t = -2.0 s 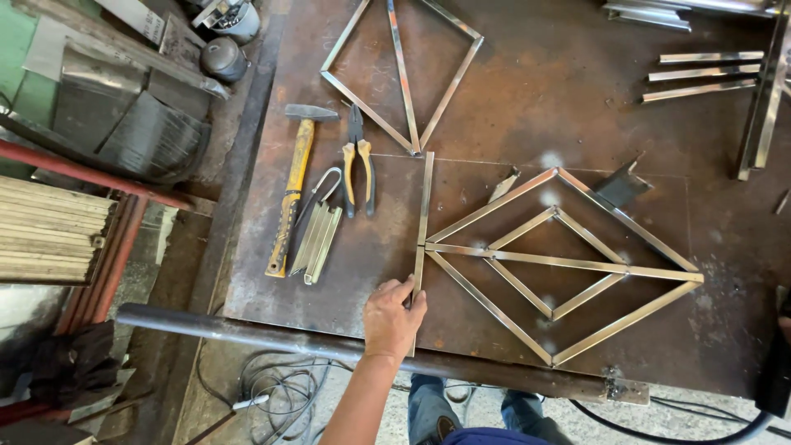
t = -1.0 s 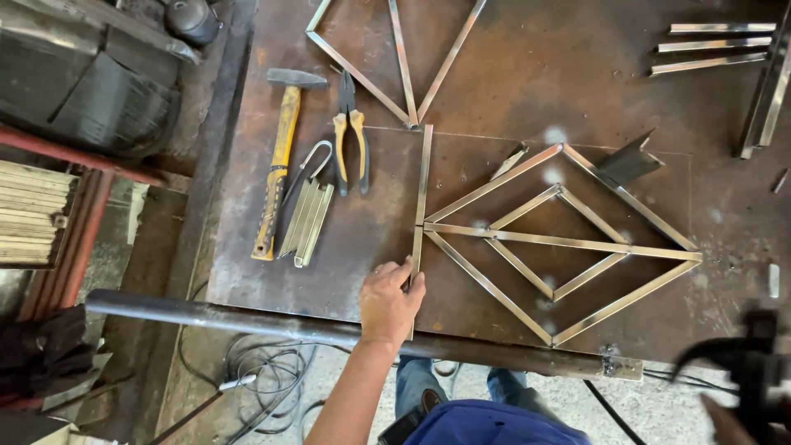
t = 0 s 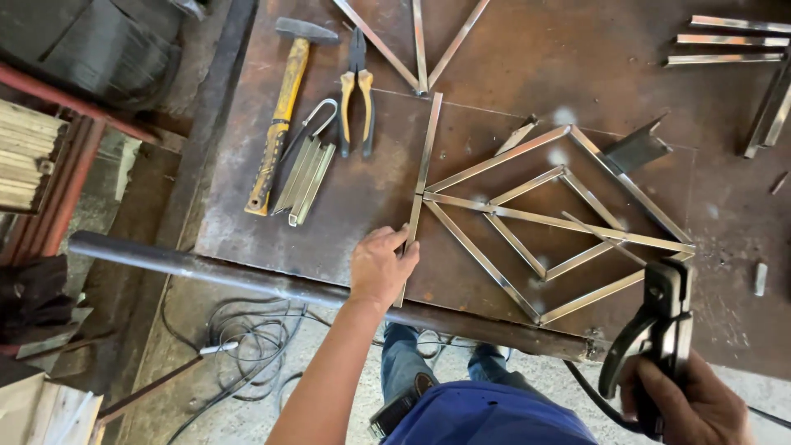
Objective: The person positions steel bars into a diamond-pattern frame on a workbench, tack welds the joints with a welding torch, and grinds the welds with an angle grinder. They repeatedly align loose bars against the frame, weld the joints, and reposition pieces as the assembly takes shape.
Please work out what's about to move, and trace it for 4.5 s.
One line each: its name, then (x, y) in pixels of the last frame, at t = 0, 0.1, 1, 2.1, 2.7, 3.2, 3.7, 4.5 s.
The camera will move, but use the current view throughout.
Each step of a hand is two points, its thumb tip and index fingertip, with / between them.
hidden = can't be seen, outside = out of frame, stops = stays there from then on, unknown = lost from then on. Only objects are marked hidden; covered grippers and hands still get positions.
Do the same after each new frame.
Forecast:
black welding electrode holder: (661, 340) (668, 326) (452, 189) (440, 186) (434, 182) (428, 182) (432, 185) (436, 193)
right hand: (646, 374)/(635, 358) (641, 373)/(639, 345) (503, 299)/(515, 285) (496, 297)/(508, 286) stops

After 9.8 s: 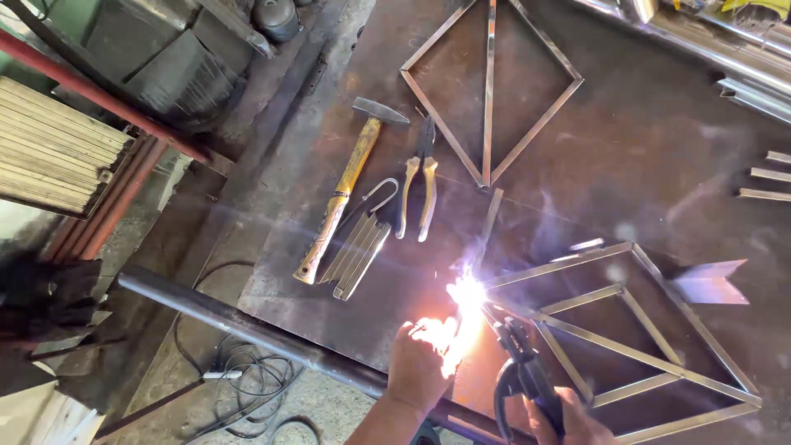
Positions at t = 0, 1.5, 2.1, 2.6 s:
right hand: (532, 415)/(531, 397) (533, 410)/(548, 398) (531, 406)/(540, 401) (530, 411)/(534, 414)

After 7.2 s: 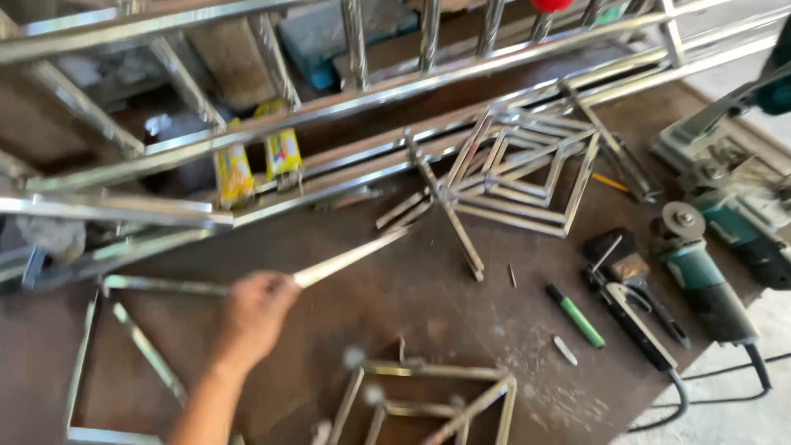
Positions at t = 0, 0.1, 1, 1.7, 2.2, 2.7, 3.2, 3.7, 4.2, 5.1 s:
straight square steel bar: (324, 268) (285, 289) (527, 395) (481, 421) (488, 407) (490, 409) (488, 406) (485, 420) stops
steel double-diamond frame: (423, 433) (423, 433) (423, 433) (423, 433) (423, 433) (423, 433) (423, 433) (423, 433) (423, 433) outside
left hand: (290, 285)/(289, 289) (231, 300)/(229, 318) (483, 419)/(468, 408) outside outside outside outside outside outside outside

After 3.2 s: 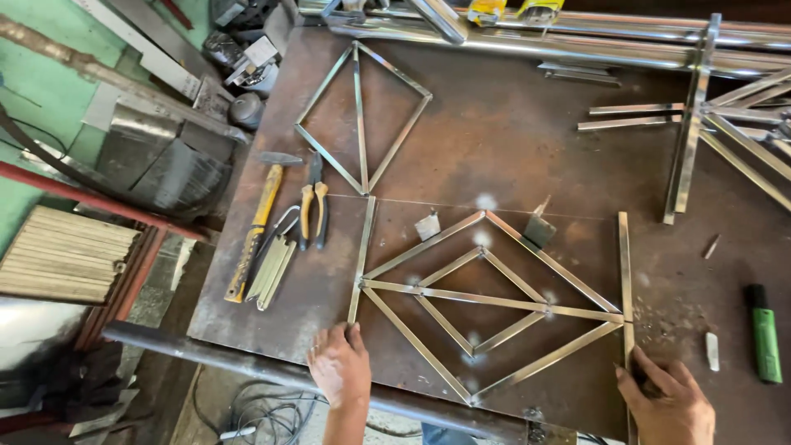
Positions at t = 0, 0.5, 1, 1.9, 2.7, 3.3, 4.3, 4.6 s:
straight square steel bar: (358, 283) (350, 275) (351, 275) (350, 272) (349, 272) (360, 276) (342, 281) (343, 277)
straight square steel bar: (628, 320) (616, 324) (615, 324) (616, 318) (615, 318) (607, 323) stops
steel double-diamond frame: (480, 298) (480, 298) (480, 298) (467, 292) (458, 291) (467, 293) (462, 296) (459, 296)
left hand: (354, 328)/(348, 331) (342, 322)/(336, 321) (343, 322)/(338, 319) (340, 319)/(334, 315) (339, 315)/(332, 315) (414, 365)/(395, 356) (331, 370)/(323, 361) (330, 366)/(321, 359)
right hand: (621, 374)/(638, 353) (606, 376)/(624, 355) (606, 378)/(622, 354) (609, 369)/(621, 343) (609, 370)/(619, 345) (620, 373)/(617, 354) (601, 376)/(615, 347) (606, 376)/(618, 349)

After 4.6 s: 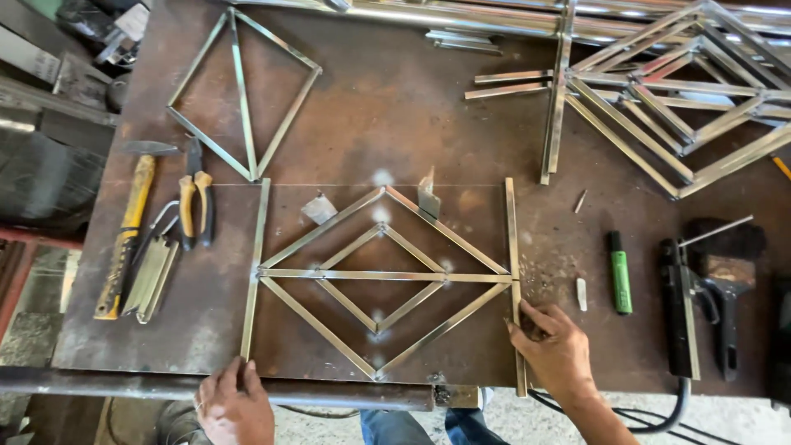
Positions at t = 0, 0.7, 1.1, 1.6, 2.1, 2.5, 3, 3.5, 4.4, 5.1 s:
left hand: (250, 368)/(239, 363) (251, 369)/(241, 362) (256, 372)/(245, 366) (251, 375)/(241, 368) (249, 373)/(241, 365) (246, 371)/(239, 364) (248, 368)/(239, 361) (248, 367)/(239, 362) (262, 364)/(254, 357) (257, 365)/(249, 362)
right hand: (514, 330)/(523, 304) (513, 332)/(523, 305) (516, 334)/(527, 308) (518, 336)/(529, 310) (514, 336)/(525, 311) (511, 341)/(523, 312) (514, 339)/(524, 312) (513, 335)/(522, 310) (523, 341)/(532, 317) (517, 336)/(527, 311)

